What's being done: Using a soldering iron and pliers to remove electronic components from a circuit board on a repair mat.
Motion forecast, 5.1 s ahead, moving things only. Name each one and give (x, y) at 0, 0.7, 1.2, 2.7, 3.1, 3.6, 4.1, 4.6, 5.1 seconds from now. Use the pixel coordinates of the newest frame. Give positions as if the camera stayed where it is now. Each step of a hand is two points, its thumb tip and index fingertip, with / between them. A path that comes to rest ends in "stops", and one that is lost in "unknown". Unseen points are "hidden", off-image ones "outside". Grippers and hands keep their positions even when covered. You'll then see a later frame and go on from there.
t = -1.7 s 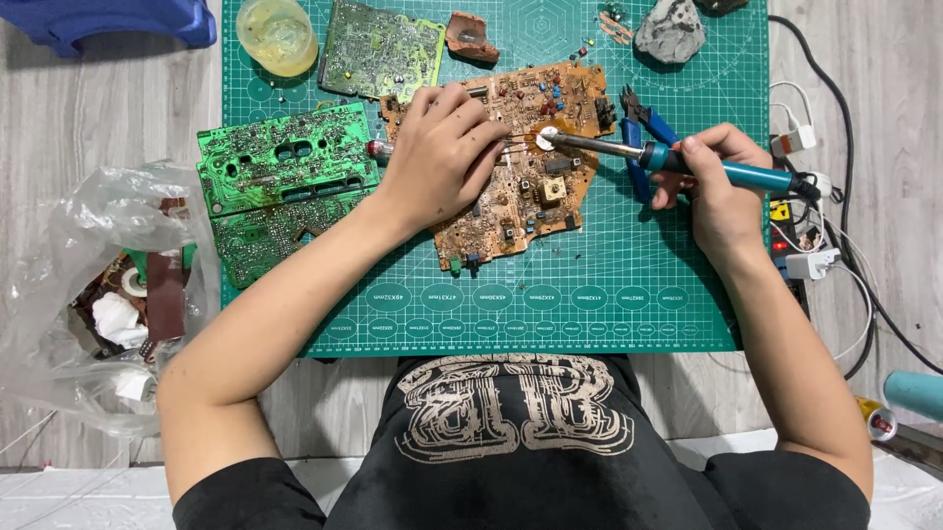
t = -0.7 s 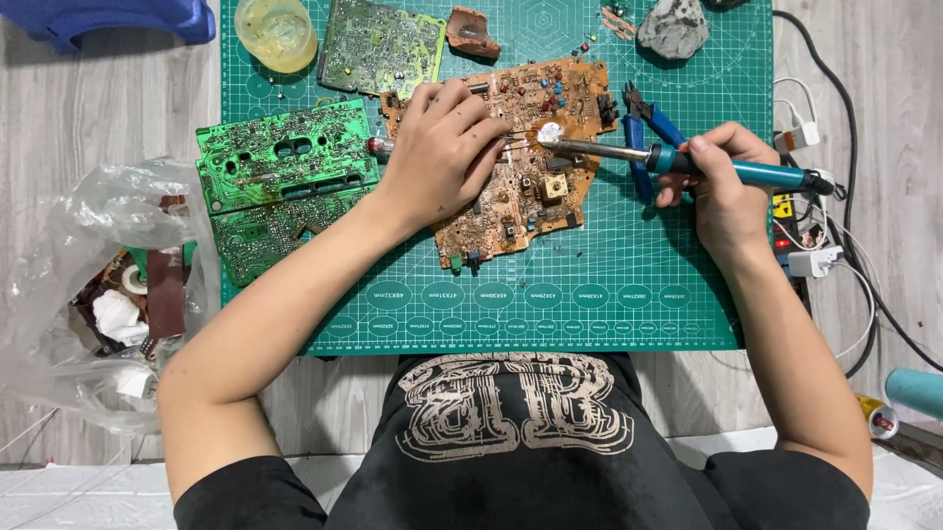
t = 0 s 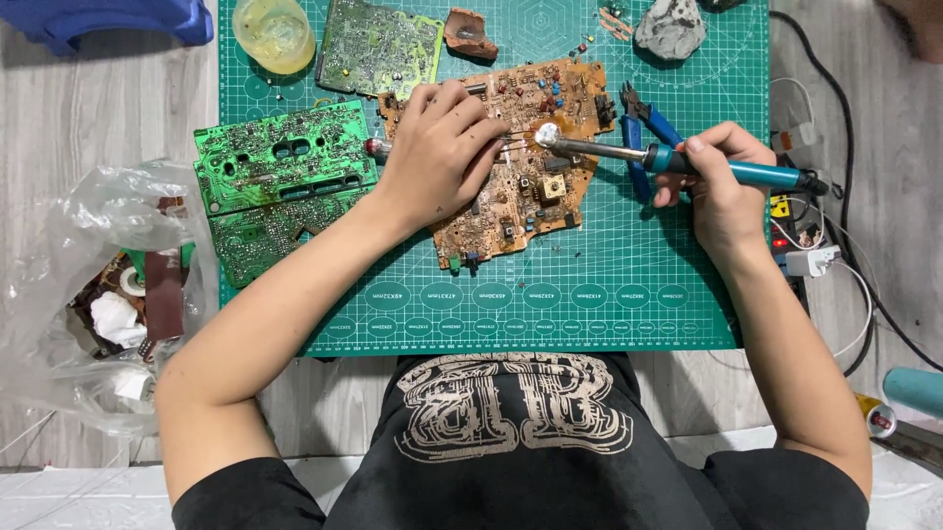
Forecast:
teal soldering iron: (675, 160) (685, 166) stops
right hand: (693, 140)/(691, 155) (708, 146)/(702, 159) (705, 145)/(704, 158) (711, 141)/(710, 155) (713, 141)/(714, 154) (718, 140)/(718, 153) (714, 141)/(716, 157) stops

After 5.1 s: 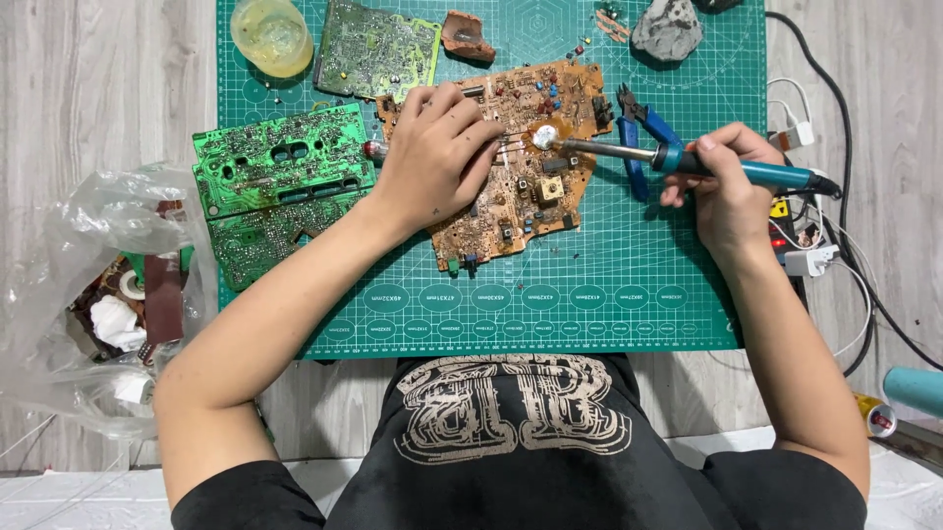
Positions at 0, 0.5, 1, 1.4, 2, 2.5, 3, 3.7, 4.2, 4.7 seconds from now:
right hand: (706, 140)/(703, 155) (708, 135)/(705, 150) (701, 135)/(696, 148) (685, 144)/(682, 154) (684, 142)/(680, 152) (688, 137)/(682, 148) (690, 138)/(684, 146) (696, 135)/(690, 146) stops

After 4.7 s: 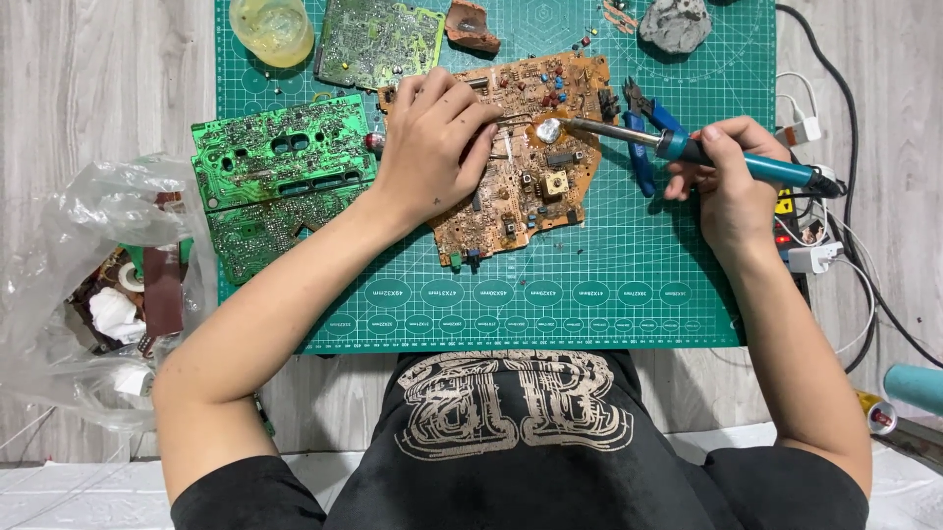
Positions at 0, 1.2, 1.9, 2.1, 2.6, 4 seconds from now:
teal soldering iron: (687, 149) (690, 154) (691, 155) (689, 154) (693, 158) (705, 125)
right hand: (710, 131)/(703, 140) (714, 134)/(710, 147) (717, 134)/(714, 149) (711, 134)/(709, 145) (718, 135)/(717, 152) (741, 112)/(717, 113)

